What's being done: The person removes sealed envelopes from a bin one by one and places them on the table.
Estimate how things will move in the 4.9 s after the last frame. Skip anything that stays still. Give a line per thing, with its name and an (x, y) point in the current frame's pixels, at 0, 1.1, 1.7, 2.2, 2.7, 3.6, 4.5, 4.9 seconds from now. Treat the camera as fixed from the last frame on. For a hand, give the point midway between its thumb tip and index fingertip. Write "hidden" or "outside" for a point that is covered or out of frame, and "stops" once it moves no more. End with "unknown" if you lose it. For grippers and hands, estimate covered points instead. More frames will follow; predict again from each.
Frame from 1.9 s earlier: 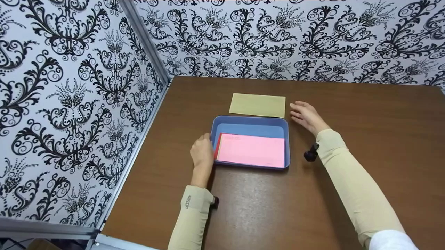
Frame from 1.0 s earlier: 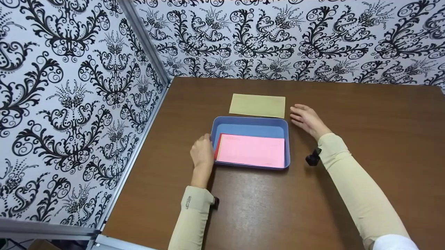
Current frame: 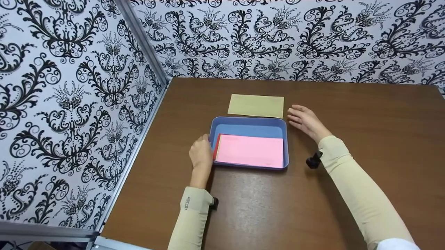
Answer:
right hand: (293, 110) (295, 113) (292, 112) (290, 113) (290, 114) (285, 116) (272, 127) (271, 133)

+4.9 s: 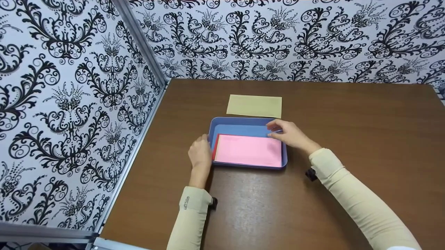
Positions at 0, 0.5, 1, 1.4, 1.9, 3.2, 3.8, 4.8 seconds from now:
right hand: (269, 133) (270, 137) (274, 138) (273, 138) (274, 136) (277, 141) (277, 150) (274, 150)

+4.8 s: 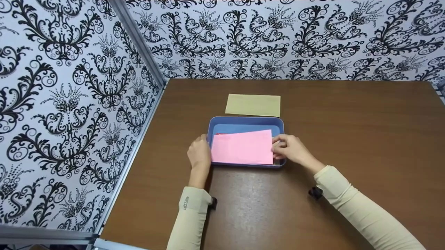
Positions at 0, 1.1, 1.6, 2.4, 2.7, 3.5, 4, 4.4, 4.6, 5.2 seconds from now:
pink envelope: (243, 148) (245, 145) (247, 144) (253, 139) (255, 137) (262, 134) (265, 132) (269, 131) (270, 130) (275, 128)
right hand: (273, 148) (277, 146) (278, 145) (284, 141) (287, 139) (297, 137) (299, 136) (303, 135) (305, 135) (310, 132)

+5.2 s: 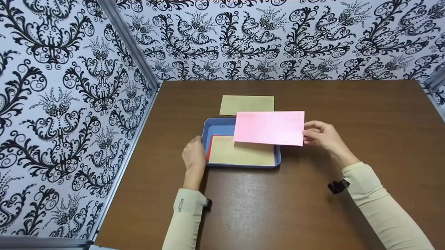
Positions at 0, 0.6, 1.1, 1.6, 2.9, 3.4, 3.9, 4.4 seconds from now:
pink envelope: (269, 128) (273, 125) (276, 125) (279, 125) (287, 119) (291, 116) (296, 114) (300, 112)
right hand: (303, 132) (307, 129) (310, 129) (313, 129) (322, 124) (326, 122) (331, 121) (335, 120)

